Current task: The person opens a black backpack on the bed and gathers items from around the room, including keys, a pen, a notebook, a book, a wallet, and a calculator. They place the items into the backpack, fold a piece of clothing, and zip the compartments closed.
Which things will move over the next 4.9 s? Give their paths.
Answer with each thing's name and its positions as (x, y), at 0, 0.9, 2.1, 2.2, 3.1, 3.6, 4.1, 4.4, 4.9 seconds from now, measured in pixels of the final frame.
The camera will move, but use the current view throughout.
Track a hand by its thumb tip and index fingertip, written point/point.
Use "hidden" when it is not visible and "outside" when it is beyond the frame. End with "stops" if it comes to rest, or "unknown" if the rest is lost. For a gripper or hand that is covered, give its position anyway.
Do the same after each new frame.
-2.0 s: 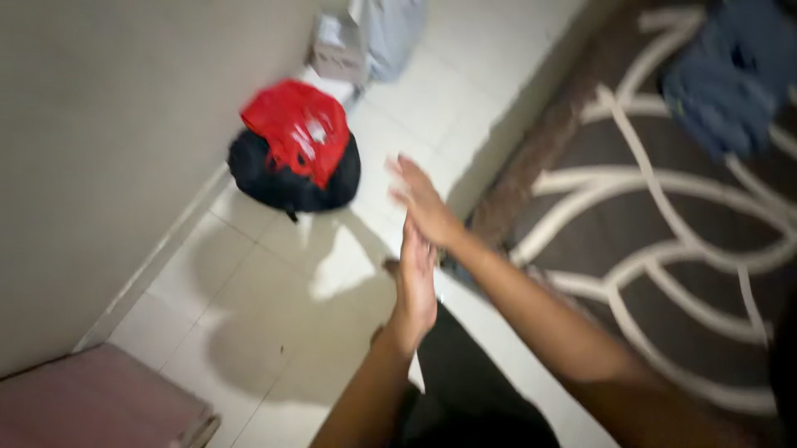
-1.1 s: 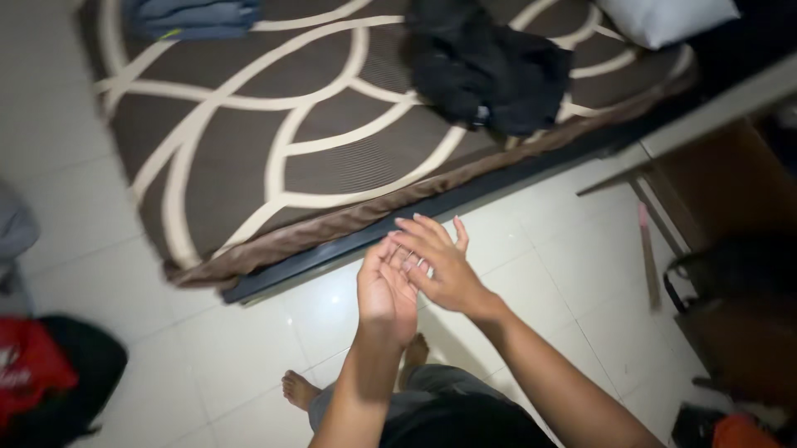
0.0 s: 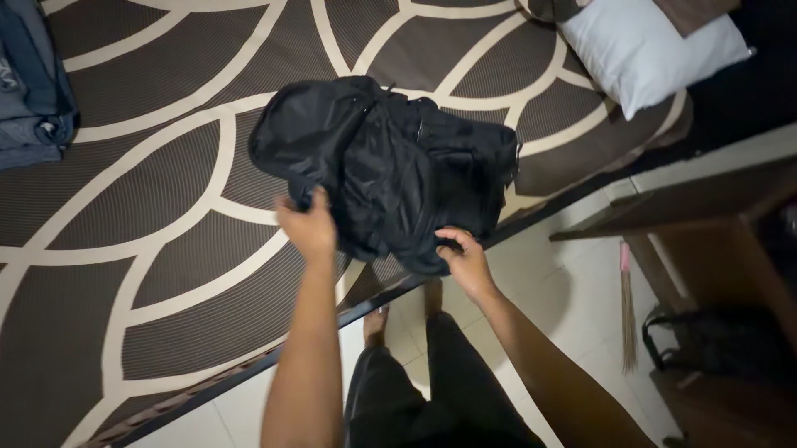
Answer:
black backpack: (386, 172) (420, 151) (417, 141) (417, 143) (433, 145) (431, 143) (435, 142) (430, 146) (430, 146)
left hand: (319, 189)/(288, 202) (432, 232)/(413, 202) (446, 209)/(420, 184) (478, 205)/(455, 173) (494, 180)/(488, 175) (473, 165)/(458, 172) (442, 198)/(434, 209) (422, 230)/(424, 239) (470, 240)/(464, 242)
right hand: (438, 251)/(435, 238) (447, 183)/(434, 175) (472, 178)/(479, 171) (476, 183)/(476, 171) (482, 199)/(496, 174) (479, 196)/(481, 184) (480, 202)/(484, 189) (487, 176)/(491, 171) (519, 180)/(523, 179)

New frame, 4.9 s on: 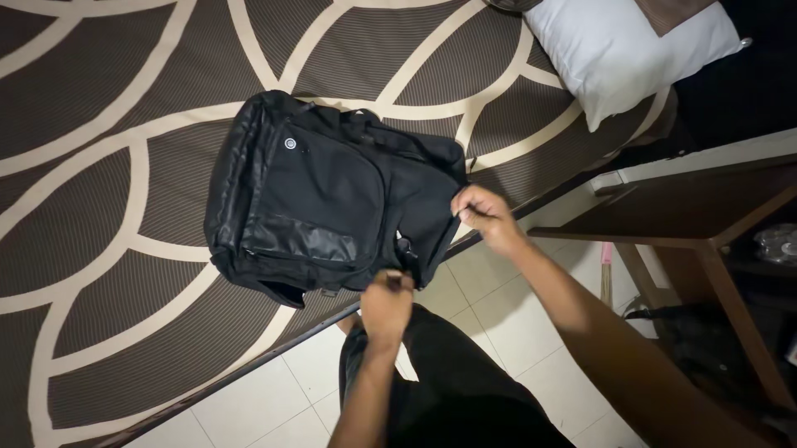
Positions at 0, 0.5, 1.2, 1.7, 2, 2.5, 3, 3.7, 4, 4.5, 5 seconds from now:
black backpack: (334, 197) (331, 197) (335, 200) (330, 198) (336, 197) (336, 201) (332, 199) (318, 190) stops
bunch of keys: hidden hidden (377, 244) (347, 254) (351, 257) (355, 260) (359, 262) (498, 301) (627, 347) outside outside
black pen: hidden hidden hidden hidden hidden hidden hidden (590, 269) (651, 326) outside outside
left hand: (407, 276)/(403, 277) (392, 254)/(376, 230) (369, 241)/(372, 231) (341, 255)/(346, 242) (343, 262)/(348, 247) (347, 261)/(352, 249) (353, 262)/(356, 254) (516, 263)/(521, 256) (658, 319)/(651, 326) outside outside
right hand: (456, 214)/(460, 212) (450, 239)/(441, 223) (455, 239)/(447, 225) (386, 264)/(380, 243) (379, 257)/(381, 245) (383, 260)/(380, 256) (385, 248)/(386, 251) (557, 295)/(574, 274) (640, 354)/(644, 336) outside outside

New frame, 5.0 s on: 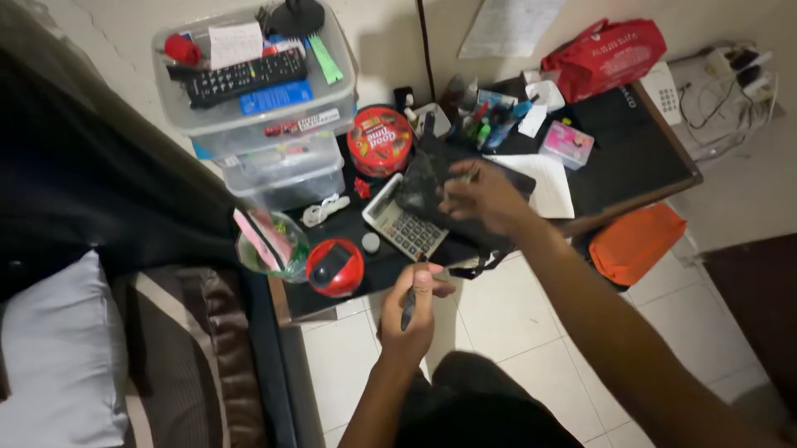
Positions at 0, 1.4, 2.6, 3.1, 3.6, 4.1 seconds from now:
black pen: (410, 299) (427, 300) outside outside outside outside
left hand: (422, 270)/(435, 268) (407, 277)/(431, 270) outside outside outside outside
right hand: (453, 186)/(453, 172) (440, 271)/(439, 274) outside outside outside outside

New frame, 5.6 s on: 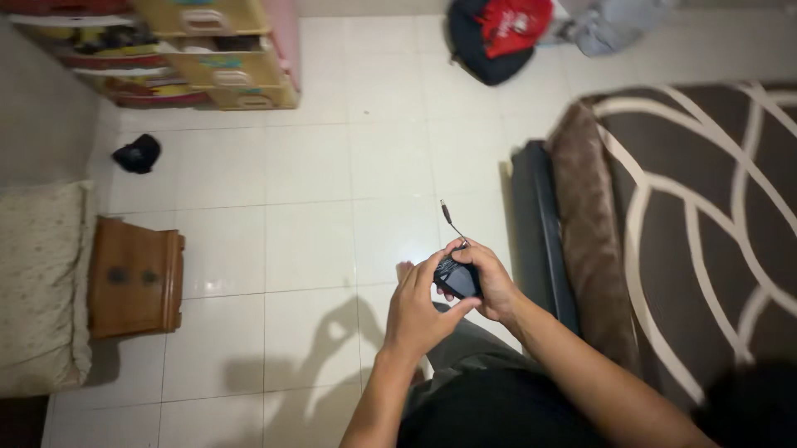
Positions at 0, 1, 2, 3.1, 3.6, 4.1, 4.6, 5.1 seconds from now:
black power adapter with cable: (457, 276) outside outside outside outside hidden hidden hidden
left hand: (475, 302)/(441, 253) (246, 18)/(212, 4) outside outside outside outside (496, 198)/(474, 206) (592, 359)/(606, 370)
right hand: (456, 251)/(446, 254) outside/(239, 9) outside outside outside outside (529, 253)/(539, 259) (597, 429)/(594, 422)

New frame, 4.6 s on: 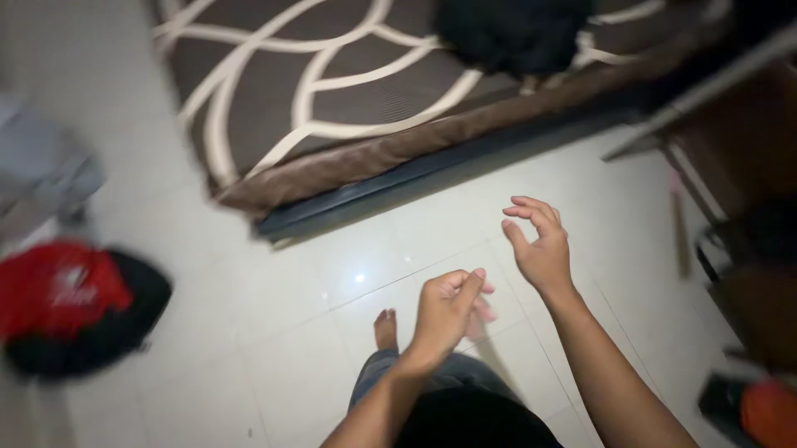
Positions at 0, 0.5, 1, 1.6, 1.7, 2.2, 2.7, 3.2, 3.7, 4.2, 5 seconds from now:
black backpack: (513, 31) (513, 31) (513, 31) outside outside outside outside outside (504, 1) (504, 8) outside
left hand: (479, 274)/(489, 292) (527, 149)/(527, 137) (530, 90)/(529, 58) (553, 21)/outside outside outside outside outside (526, 3)/(524, 1) outside outside
right hand: (507, 227)/(507, 217) (575, 140)/(567, 141) (581, 73)/(568, 83) (541, 2)/(537, 11) outside (553, 38)/(558, 46) outside outside outside outside outside

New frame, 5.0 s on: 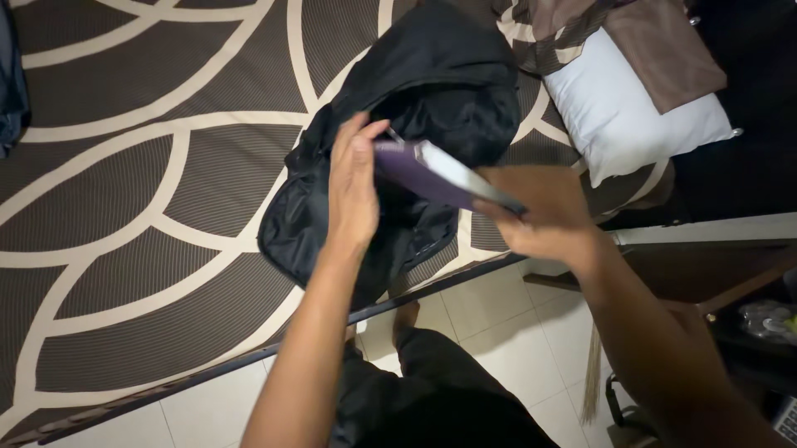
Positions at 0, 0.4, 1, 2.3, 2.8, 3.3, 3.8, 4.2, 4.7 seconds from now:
purple spiral notebook stacked with a book: (436, 177) (388, 228) (313, 362) outside outside outside hidden hidden hidden
left hand: (367, 140)/(374, 122) (377, 240)/(379, 218) (291, 376)/(256, 369) outside outside outside outside unknown
right hand: (478, 202)/(470, 186) (458, 267)/(425, 263) (362, 374)/(344, 343) outside outside outside outside unknown

